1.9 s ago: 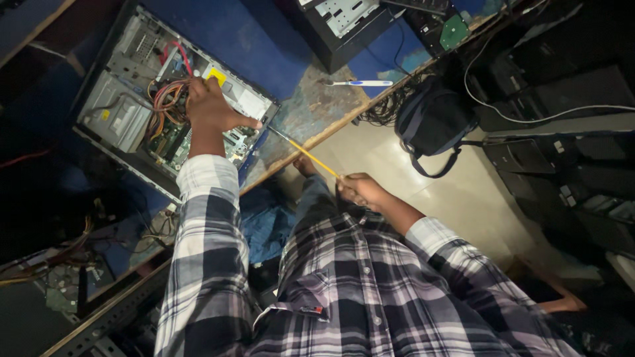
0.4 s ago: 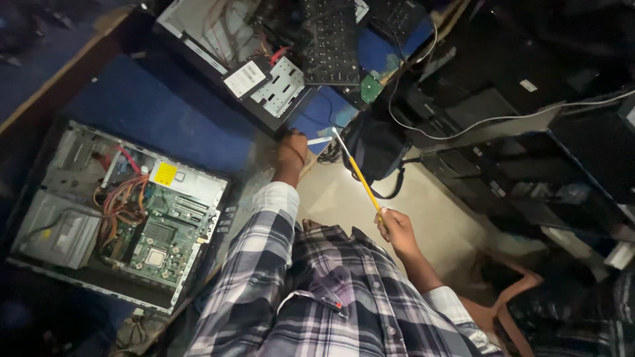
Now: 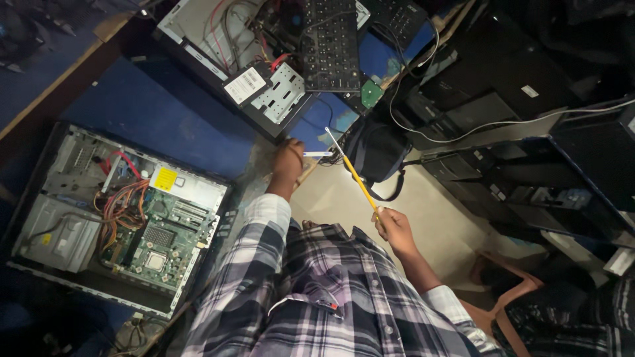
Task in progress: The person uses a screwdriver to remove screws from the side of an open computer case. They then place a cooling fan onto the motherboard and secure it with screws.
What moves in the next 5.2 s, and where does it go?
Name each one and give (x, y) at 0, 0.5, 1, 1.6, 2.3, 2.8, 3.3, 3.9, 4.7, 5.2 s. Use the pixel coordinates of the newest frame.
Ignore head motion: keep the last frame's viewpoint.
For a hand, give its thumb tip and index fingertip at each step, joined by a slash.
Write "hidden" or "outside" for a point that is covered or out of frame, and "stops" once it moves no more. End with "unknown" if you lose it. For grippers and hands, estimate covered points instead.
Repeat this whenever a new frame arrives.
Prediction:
long yellow screwdriver: (359, 181) (355, 183) (313, 187) (288, 265) (289, 275) (288, 274) (286, 275) (289, 265) (280, 235) (275, 223)
small metal screw: hidden hidden hidden (215, 279) (221, 288) (222, 283) (221, 286) (224, 268) (225, 216) (227, 200)
left hand: (297, 153)/(301, 150) (296, 146)/(301, 141) (240, 214)/(237, 205) (211, 291)/(210, 282) (219, 296)/(216, 284) (218, 290)/(218, 279) (214, 292)/(217, 282) (224, 276)/(225, 269) (227, 220)/(228, 216) (232, 208)/(229, 201)
right hand: (382, 208)/(374, 222) (378, 211)/(372, 223) (346, 209)/(345, 222) (328, 267)/(333, 274) (330, 277)/(335, 279) (326, 276)/(337, 284) (324, 273)/(335, 280) (324, 266)/(334, 273) (314, 247)/(322, 255) (302, 239)/(313, 244)

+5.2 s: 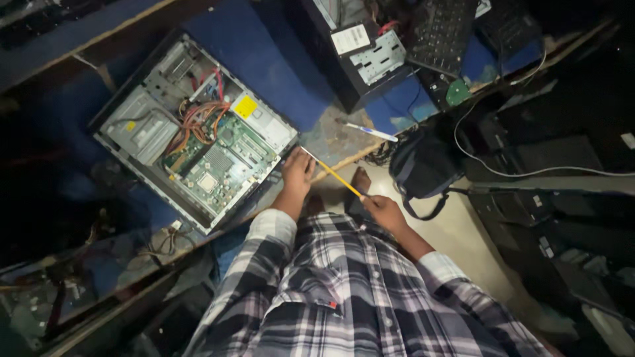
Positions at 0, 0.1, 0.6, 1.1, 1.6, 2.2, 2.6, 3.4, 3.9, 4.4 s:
left hand: (304, 155)/(301, 149) (304, 156)/(300, 149) (302, 155)/(298, 151) (307, 159)/(307, 156) (316, 161)/(316, 161) stops

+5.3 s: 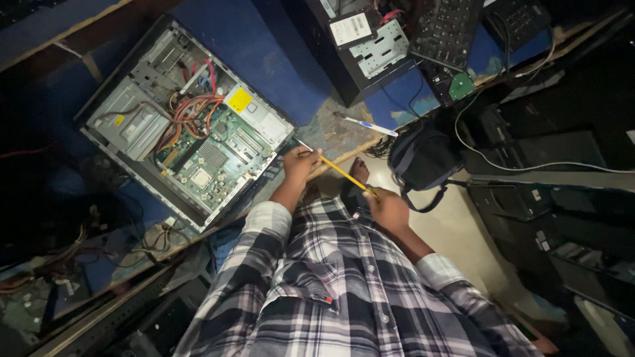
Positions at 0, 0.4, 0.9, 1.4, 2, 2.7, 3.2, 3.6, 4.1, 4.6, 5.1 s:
long yellow screwdriver: (340, 172) (341, 177) (339, 177) (337, 174) (338, 175) (341, 169) (340, 169) (357, 167) (329, 142) (327, 126) (311, 104)
open computer case with green motherboard and yellow sticker: (186, 124) (186, 124) (186, 124) (186, 124) (186, 124) (186, 124) (186, 124) (186, 124) (170, 125) (180, 118) (175, 116)
left hand: (319, 151)/(313, 152) (319, 155)/(315, 149) (320, 154)/(316, 149) (321, 157)/(316, 154) (321, 153)/(315, 153) (320, 150)/(318, 152) (321, 150)/(318, 152) (244, 183)/(233, 171) (205, 209)/(200, 211) (228, 202)/(227, 203) (232, 199)/(230, 198)
right hand: (366, 195)/(371, 196) (368, 189)/(364, 208) (366, 188)/(365, 207) (361, 197)/(367, 198) (358, 199)/(362, 200) (363, 189)/(369, 192) (364, 185)/(367, 186) (380, 195)/(378, 197) (350, 172)/(351, 183) (341, 164)/(342, 173) (311, 135)/(325, 119)

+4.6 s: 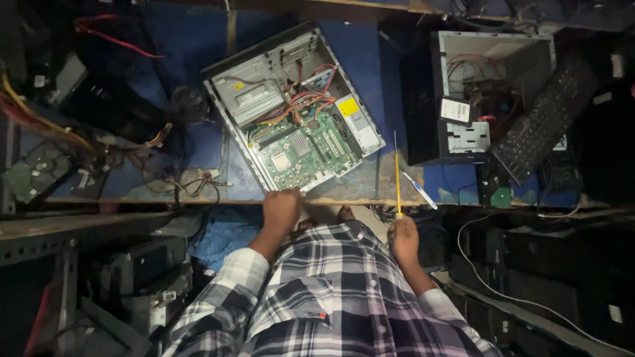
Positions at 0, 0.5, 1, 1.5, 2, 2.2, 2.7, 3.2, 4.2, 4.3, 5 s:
long yellow screwdriver: (398, 183) (391, 159) (378, 149) (393, 147) stops
open computer case with green motherboard and yellow sticker: (294, 113) (291, 109) (280, 99) (285, 104) (292, 100) (307, 105) (319, 113) (319, 131) (320, 146) stops
left hand: (296, 199)/(294, 199) (301, 199)/(298, 197) (308, 181)/(302, 182) (255, 188)/(244, 174) (249, 186)/(233, 167) (237, 167)/(221, 153) (250, 138)/(223, 119) (253, 180)/(225, 172) (323, 206)/(320, 176) (322, 205)/(319, 176) (317, 205)/(316, 183)
right hand: (398, 219)/(394, 227) (383, 183)/(398, 177) (368, 180)/(379, 165) (300, 206)/(299, 178) (307, 194)/(316, 187) (332, 200)/(340, 190) (351, 206)/(349, 192) (375, 212)/(361, 199) (344, 201)/(350, 177) stops

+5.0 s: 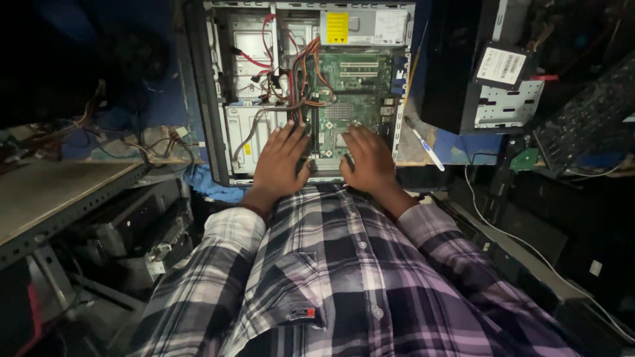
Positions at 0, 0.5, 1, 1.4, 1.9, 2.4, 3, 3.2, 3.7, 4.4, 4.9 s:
left hand: (307, 164)/(307, 136) (316, 162)/(316, 136) (314, 164)/(314, 137) (313, 162)/(314, 134) (314, 148)/(311, 121) (323, 140)/(320, 112) (325, 137)/(322, 101) stops
right hand: (344, 158)/(346, 133) (353, 159)/(356, 136) (352, 156)/(354, 134) (353, 157)/(357, 132) (347, 144)/(350, 123) (356, 131)/(361, 114) (356, 136)/(366, 106) stops

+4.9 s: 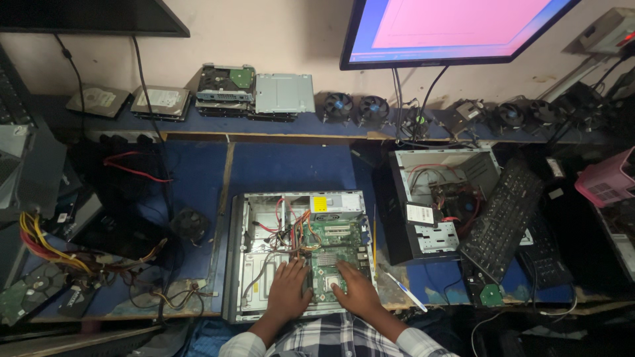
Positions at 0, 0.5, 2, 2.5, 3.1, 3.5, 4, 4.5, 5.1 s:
left hand: (311, 291)/(308, 266) (310, 291)/(307, 265) (319, 269)/(321, 256) (317, 271)/(322, 261) (317, 278)/(323, 258) (323, 274)/(318, 267) (325, 282)/(319, 283) stops
right hand: (334, 285)/(338, 263) (334, 285)/(338, 262) (331, 266)/(327, 256) (332, 273)/(329, 256) (332, 279)/(340, 265) (328, 283)/(334, 282) (333, 281)/(338, 281) stops

